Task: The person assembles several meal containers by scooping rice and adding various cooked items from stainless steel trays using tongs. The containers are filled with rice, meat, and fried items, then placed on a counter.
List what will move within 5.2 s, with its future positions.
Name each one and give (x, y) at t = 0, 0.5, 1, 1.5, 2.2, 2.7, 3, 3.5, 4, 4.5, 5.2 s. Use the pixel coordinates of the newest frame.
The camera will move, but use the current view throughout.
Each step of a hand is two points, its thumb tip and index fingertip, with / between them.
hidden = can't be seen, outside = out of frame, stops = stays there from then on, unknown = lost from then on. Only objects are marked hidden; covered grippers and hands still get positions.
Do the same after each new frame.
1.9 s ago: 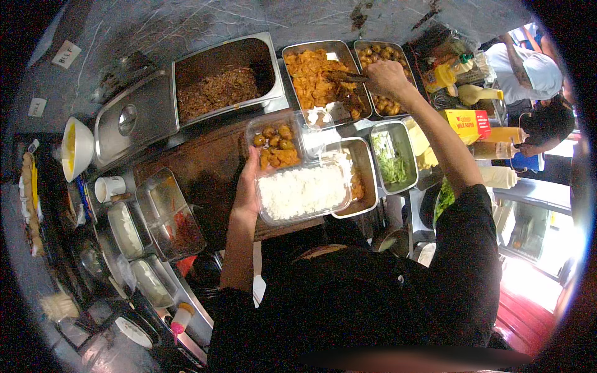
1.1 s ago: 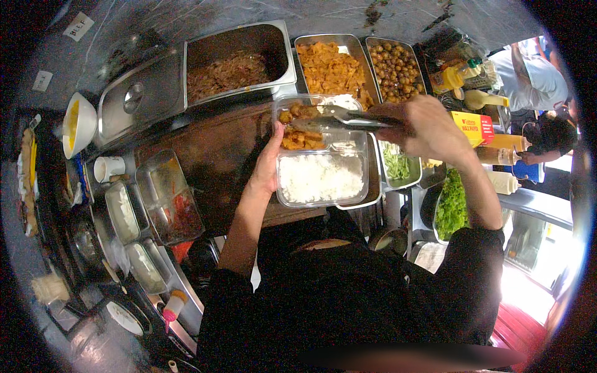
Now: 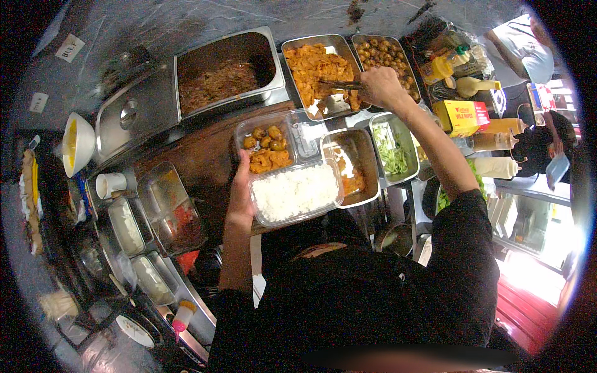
metal serving tongs: (347, 85) (383, 119) (440, 222) (426, 299) (428, 293) (471, 256) (354, 92) (262, 71) (264, 51) (283, 80) (267, 55)
clear meal container with rice, beef and sides: (289, 168) (307, 171) (380, 214) (413, 273) (428, 289) (378, 242) (269, 210) (250, 183) (244, 165) stops
left hand: (242, 149)/(267, 144) (260, 140)/(294, 138) (364, 170)/(382, 178) (430, 243)/(429, 245) (446, 267)/(440, 271) (349, 227)/(368, 219) (226, 212)/(256, 200) (217, 199)/(242, 182) (217, 187)/(235, 166) (222, 183)/(237, 162) (219, 183)/(232, 163)
right hand: (365, 90)/(369, 87) (417, 143)/(415, 125) (442, 248)/(447, 229) (424, 314)/(431, 303) (421, 296)/(417, 297) (466, 270)/(465, 253) (378, 122)/(380, 82) (281, 68)/(279, 60) (280, 44)/(280, 30) (324, 63)/(300, 47) (286, 53)/(287, 30)

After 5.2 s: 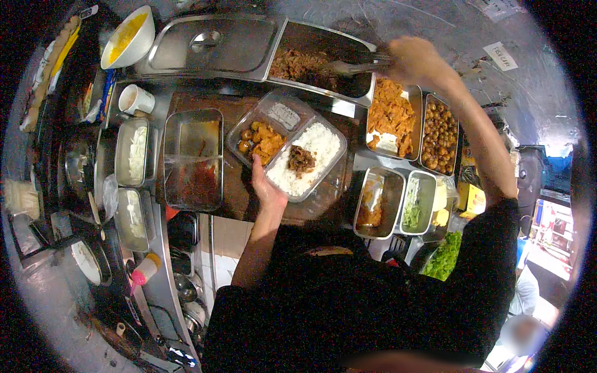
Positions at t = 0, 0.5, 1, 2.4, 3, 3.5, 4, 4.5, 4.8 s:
metal serving tongs: (362, 66) (333, 65) (382, 68) (360, 136) (380, 69) (340, 76) (364, 57) (384, 63) (366, 128)
right hand: (380, 74)/(388, 56) (352, 69)/(354, 57) (419, 81)/(404, 67) (395, 146)/(386, 129) (407, 78)/(408, 62) (358, 79)/(357, 72) (389, 63)/(388, 51) (412, 70)/(405, 56) (400, 128)/(388, 111)

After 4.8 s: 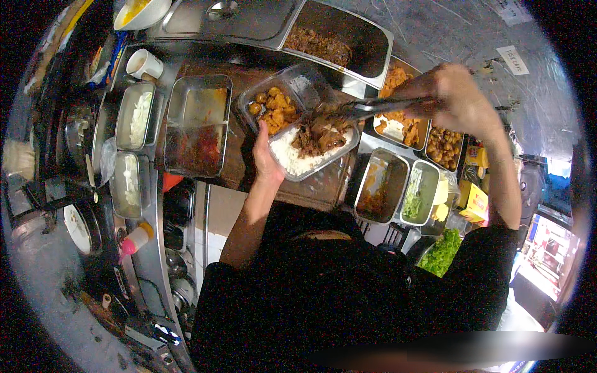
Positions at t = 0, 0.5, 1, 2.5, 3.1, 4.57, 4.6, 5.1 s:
metal serving tongs: (381, 107) (355, 133) (359, 129) (361, 139) (339, 103) (467, 133) stops
clear meal container with rice, beef and sides: (298, 122) (297, 124) (296, 124) (302, 130) (318, 140) (310, 141) (308, 142) (318, 143)
left hand: (261, 121)/(281, 111) (259, 122)/(279, 112) (258, 124)/(277, 114) (265, 128)/(284, 121) (286, 134)/(307, 129) (270, 135)/(292, 135) (268, 135)/(289, 136) (281, 133)/(302, 130)
right hand: (414, 111)/(404, 93) (395, 143)/(404, 134) (404, 141)/(409, 131) (403, 147)/(402, 134) (378, 117)/(363, 92) (476, 149)/(480, 148) (477, 146)/(480, 145) (475, 136)/(481, 139)

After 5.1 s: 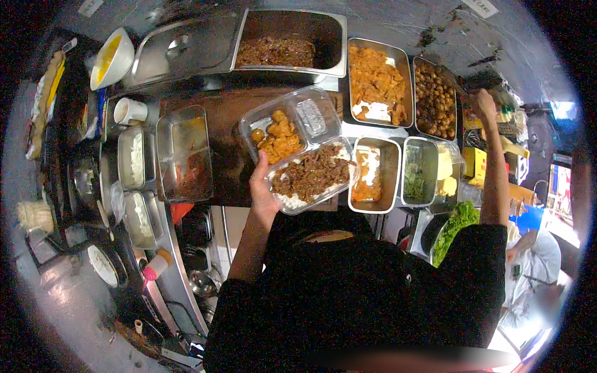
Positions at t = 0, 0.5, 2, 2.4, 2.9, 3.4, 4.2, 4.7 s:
metal serving tongs: (462, 91) (353, 115) (470, 115) (450, 95) (451, 100) (387, 157) (357, 205) (419, 225)
clear meal container with rice, beef and sides: (298, 150) (309, 151) (309, 146) (306, 150) (317, 150) (314, 151) (317, 150) (338, 157)
left hand: (259, 151)/(281, 141) (270, 146)/(296, 140) (268, 144)/(292, 138) (268, 145)/(288, 142) (272, 138)/(303, 135) (269, 134)/(300, 133) (275, 131)/(303, 131) (294, 123)/(325, 133)
right hand: (469, 97)/(475, 98) (378, 132)/(380, 115) (482, 135)/(483, 129) (463, 107)/(465, 106) (464, 123)/(467, 107) (420, 189)/(420, 168) (388, 231)/(387, 212) (426, 271)/(438, 252)

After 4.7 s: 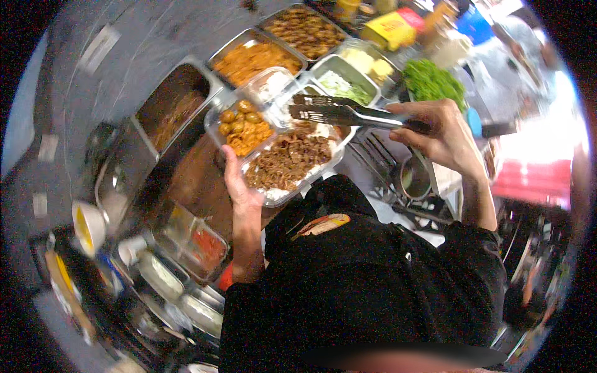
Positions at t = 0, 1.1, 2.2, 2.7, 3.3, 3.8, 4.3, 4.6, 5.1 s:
metal serving tongs: (356, 114) (448, 224) (468, 289) (473, 281) (496, 230) (513, 211) (443, 82) (207, 69) (164, 83)
clear meal container with rice, beef and sides: (275, 137) (426, 157) (436, 197) (432, 194) (432, 194) (432, 194) (432, 194) (432, 194) hidden
clear meal container with rice only: hidden (421, 193) (451, 258) (455, 252) (478, 208) (486, 195) (372, 142) (170, 147) (140, 146)
clear meal container with rice, beef and sides: hidden (465, 152) (465, 152) (465, 152) (455, 150) (448, 154) (211, 204) (153, 242) (158, 210)
left hand: (223, 147)/(251, 132) (409, 113)/(416, 128) (442, 169)/(434, 179) (451, 137)/(445, 126) (452, 125)/(444, 126) (430, 123)/(425, 128) (164, 216)/(175, 218) (127, 260)/(137, 260) (134, 218)/(135, 211)
right hand: (399, 135)/(393, 115) (434, 227)/(426, 234) (459, 282)/(459, 283) (463, 274)/(462, 276) (487, 226)/(487, 226) (501, 209)/(498, 208) (424, 112)/(417, 110) (202, 110)/(209, 94) (165, 107)/(184, 90)

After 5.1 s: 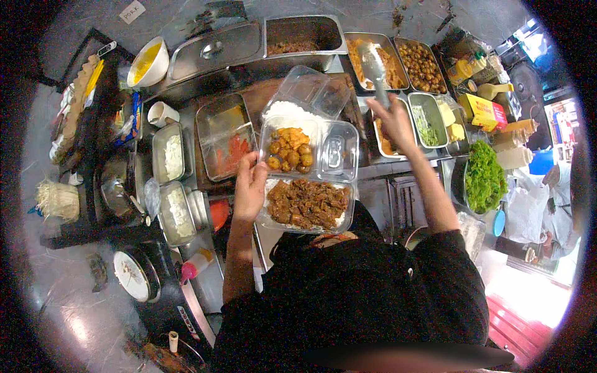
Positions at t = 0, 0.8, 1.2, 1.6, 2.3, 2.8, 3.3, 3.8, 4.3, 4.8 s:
metal serving tongs: (377, 79) (433, 77) (429, 66) (423, 73) (442, 51) (422, 53) (447, 46) (468, 73) (483, 180) (463, 315)
clear meal container with rice, beef and sides: (309, 177) (400, 98) (405, 90) (406, 86) (402, 87) (396, 87) (408, 87) (425, 104) (450, 163) (489, 248)
left hand: (261, 161)/(262, 155) (369, 85)/(361, 80) (376, 79)/(369, 72) (375, 77)/(366, 69) (366, 75)/(362, 70) (361, 79)/(356, 70) (373, 72)/(369, 69) (393, 83)/(389, 78) (431, 118)/(430, 114) (499, 218)/(497, 217)
right hand: (369, 100)/(381, 98) (435, 76)/(438, 89) (433, 66)/(436, 76) (446, 83)/(431, 75) (456, 60)/(456, 53) (433, 58)/(433, 57) (468, 56)/(460, 45) (492, 93)/(482, 73) (483, 210)/(486, 199) (454, 314)/(449, 317)

